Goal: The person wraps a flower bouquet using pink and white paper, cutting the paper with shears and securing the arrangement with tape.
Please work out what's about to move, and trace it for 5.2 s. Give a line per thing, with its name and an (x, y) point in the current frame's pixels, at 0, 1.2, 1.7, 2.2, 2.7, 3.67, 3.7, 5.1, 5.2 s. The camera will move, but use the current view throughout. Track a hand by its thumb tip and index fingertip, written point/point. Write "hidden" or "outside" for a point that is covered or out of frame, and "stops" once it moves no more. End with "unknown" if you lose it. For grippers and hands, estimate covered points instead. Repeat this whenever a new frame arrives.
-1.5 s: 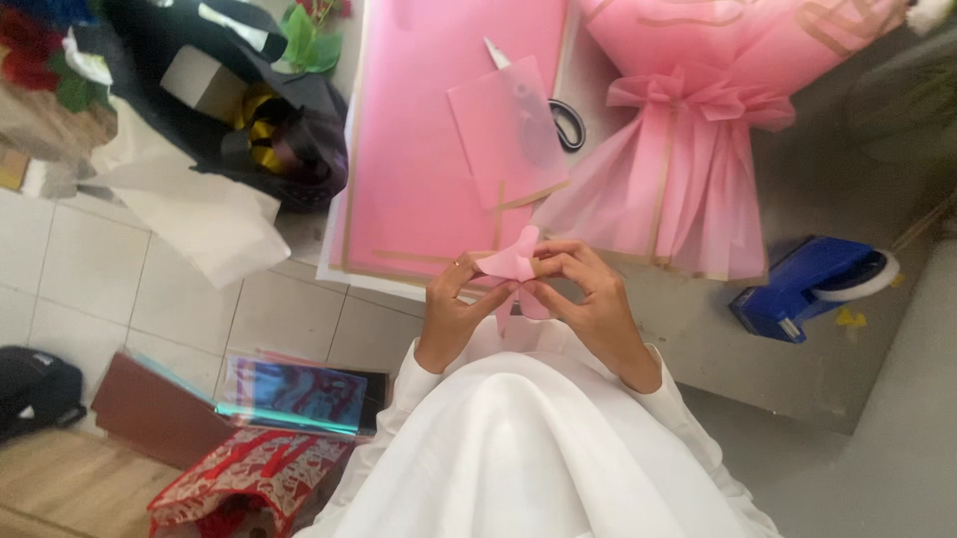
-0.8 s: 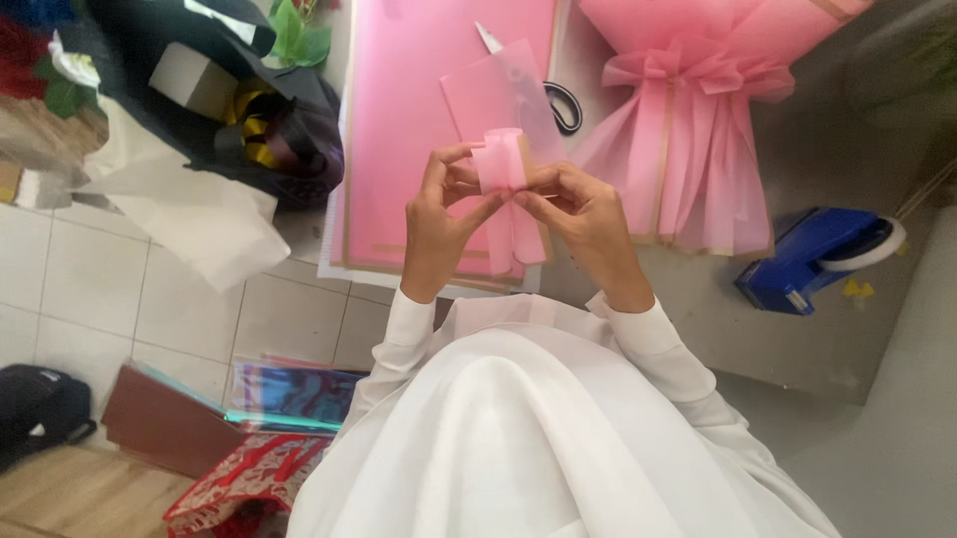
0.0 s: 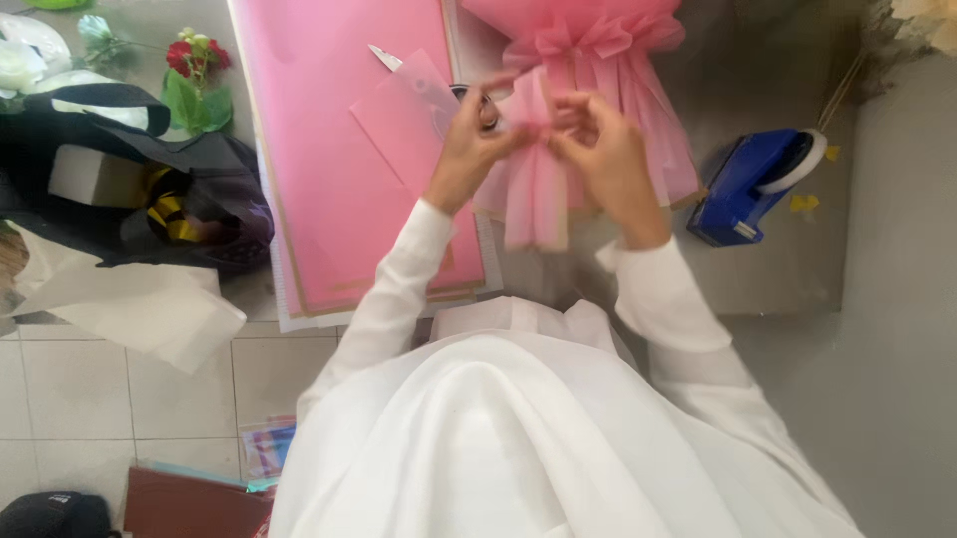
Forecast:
pink paper piece with two gold edges: (534, 157) (392, 194) (357, 225) (348, 237) (349, 223) stops
pink paper piece with gold edge: (407, 120) (407, 120) (422, 134) (395, 129) (433, 178) (663, 191) (668, 176) (714, 160) (717, 160)
left hand: (534, 123)/(518, 81) (382, 158)/(357, 138) (333, 213)/(296, 195) (332, 233)/(275, 233) (395, 195)/(381, 179) (592, 169)/(569, 168) (604, 146)/(579, 146) (686, 177)/(681, 170) (690, 179)/(688, 170)
right hand: (540, 138)/(554, 101) (534, 88)/(532, 80) (476, 139)/(477, 110) (459, 151)/(461, 137) (474, 160)/(484, 153) (716, 164)/(721, 168) (722, 140)/(730, 145) (724, 179)/(713, 168) (728, 175)/(719, 165)

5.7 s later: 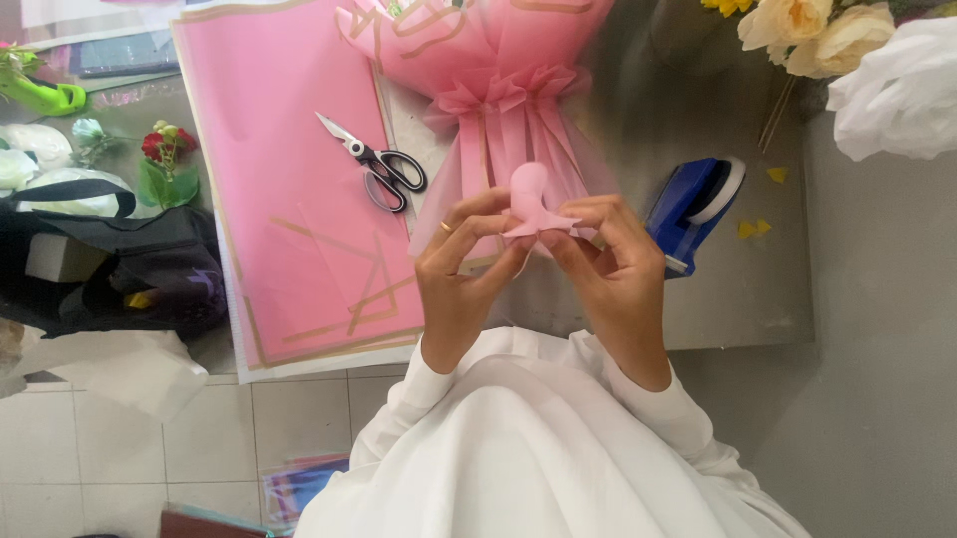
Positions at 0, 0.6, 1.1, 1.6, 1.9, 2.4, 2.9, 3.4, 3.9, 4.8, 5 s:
pink paper piece with gold edge: (534, 217) (532, 222) (534, 227) (540, 230) (522, 237) (538, 218) (548, 267) (545, 235) (532, 220) (543, 229) (546, 229)
left hand: (532, 239)/(521, 232) (530, 241)/(517, 231) (525, 242)/(514, 230) (533, 244)/(472, 181) (519, 238)/(456, 175) (537, 231)/(524, 219) (549, 253)/(531, 257) (541, 225)/(533, 229) (532, 210)/(521, 214) (539, 226)/(529, 216) (540, 230)/(530, 218)
right hand: (548, 232)/(552, 219) (540, 245)/(547, 232) (540, 247)/(550, 224) (553, 238)/(595, 203) (529, 242)/(565, 190) (542, 214)/(556, 216) (599, 245)/(603, 217) (696, 249)/(695, 256) (666, 273)/(662, 285) (552, 225)/(565, 210) (549, 230)/(564, 210)

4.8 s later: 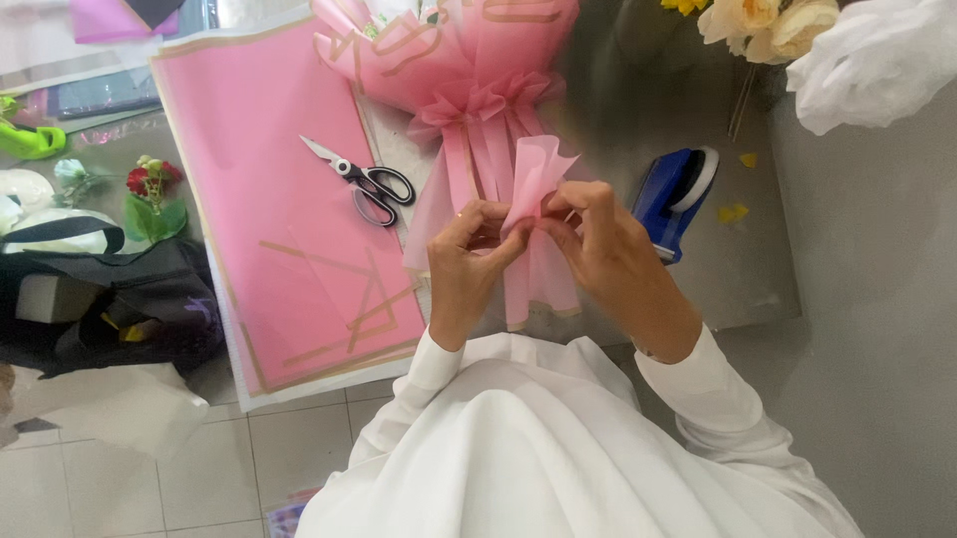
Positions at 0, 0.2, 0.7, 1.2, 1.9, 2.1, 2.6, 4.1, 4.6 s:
pink paper piece with gold edge: (537, 227) (539, 227) (543, 261) (503, 181) (484, 143) stops
left hand: (532, 225)/(521, 217) (533, 229)/(523, 219) (537, 262)/(525, 250) (499, 168)/(493, 162) (472, 136)/(455, 138) (479, 139)/(477, 127) (480, 142)/(469, 134) (483, 123)/(471, 112) (472, 128)/(469, 114)
right hand: (545, 222)/(556, 206) (543, 228)/(556, 206) (538, 253)/(589, 229) (505, 161)/(508, 152) (493, 116)/(495, 106) (494, 115)/(496, 109) (494, 113)/(500, 109) (484, 121)/(496, 108) (484, 118)/(493, 107)

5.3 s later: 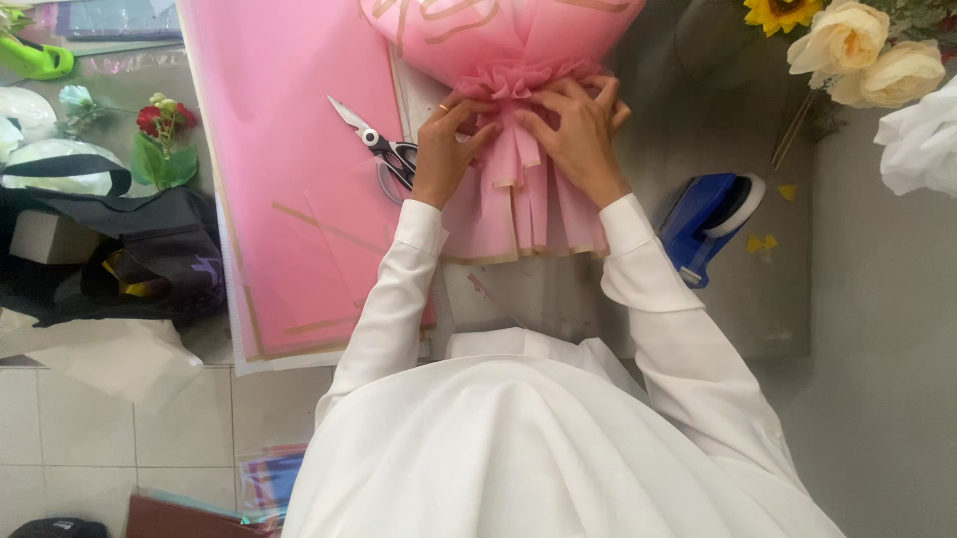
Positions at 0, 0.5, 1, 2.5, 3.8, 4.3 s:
right hand: (514, 113)/(525, 98) (515, 116)/(517, 106) (513, 126)/(515, 105) (715, 276)/(723, 269) (562, 126)/(576, 91) (527, 105)/(543, 70)

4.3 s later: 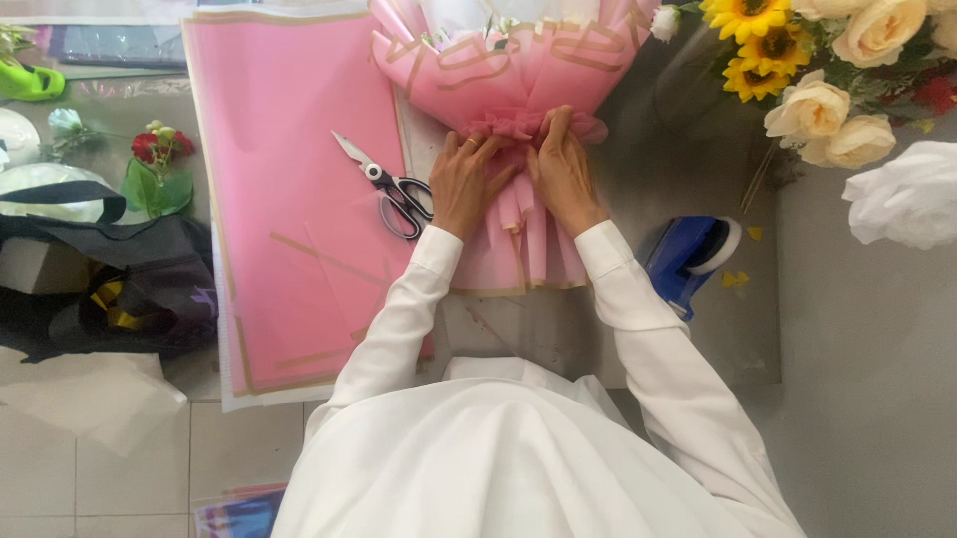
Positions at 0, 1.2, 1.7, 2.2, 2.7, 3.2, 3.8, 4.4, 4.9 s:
pink paper piece with gold edge: (513, 179) (524, 176) (544, 180) (550, 184) (522, 181) (513, 182) (496, 179) (492, 173) (494, 171)
left hand: (515, 166)/(509, 147) (520, 160)/(506, 145) (520, 168)/(508, 151) (525, 170)/(514, 153) (514, 164)/(498, 149) (502, 170)/(495, 153) (497, 170)/(482, 148) (481, 152)/(472, 143) (483, 150)/(451, 136)
right hand: (528, 148)/(544, 118) (553, 136)/(572, 115) (728, 282)/(742, 288) (697, 323)/(686, 333) (675, 348)/(671, 349) (643, 279)/(628, 262) (528, 131)/(521, 99) (519, 122)/(518, 89) (515, 122)/(516, 95)

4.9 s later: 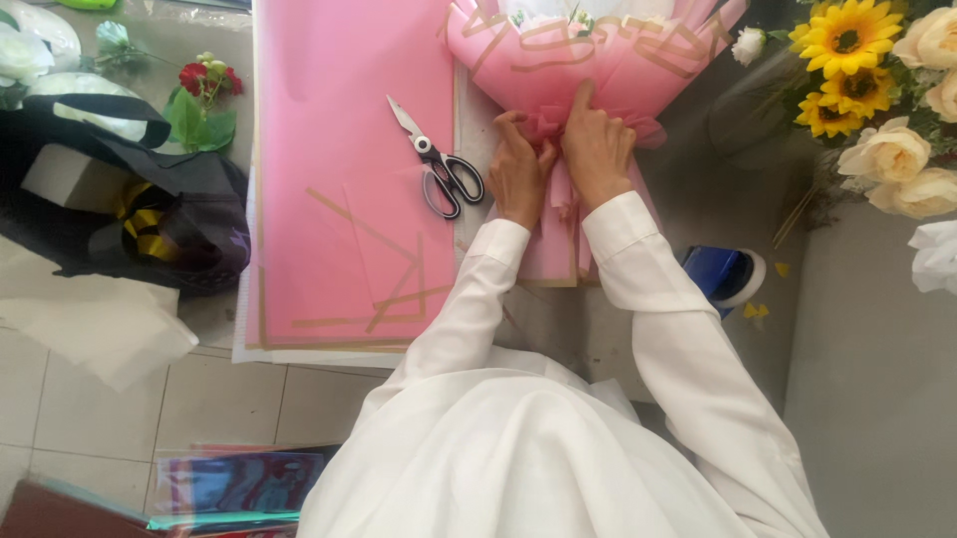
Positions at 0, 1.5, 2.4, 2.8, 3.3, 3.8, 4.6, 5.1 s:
pink paper piece with gold edge: (559, 164) (554, 169) (579, 175) stops
pink paper piece with gold edge: (402, 242) (402, 242) (427, 257) (474, 236) (477, 209) (495, 232) (511, 259) (508, 279)
left hand: (548, 142)/(520, 122) (551, 135)/(507, 128) (382, 253)/(358, 236) (436, 243)/(431, 243) (477, 220)/(461, 224) (495, 257)/(483, 251) (505, 277)/(496, 270) (495, 294)/(488, 289)
right hand: (582, 120)/(588, 93) (564, 141)/(598, 94) (449, 235)/(461, 228) (521, 251)/(521, 241) (510, 225)/(524, 233) (505, 256)/(507, 246) (515, 285)/(517, 273) (512, 301)/(516, 284)

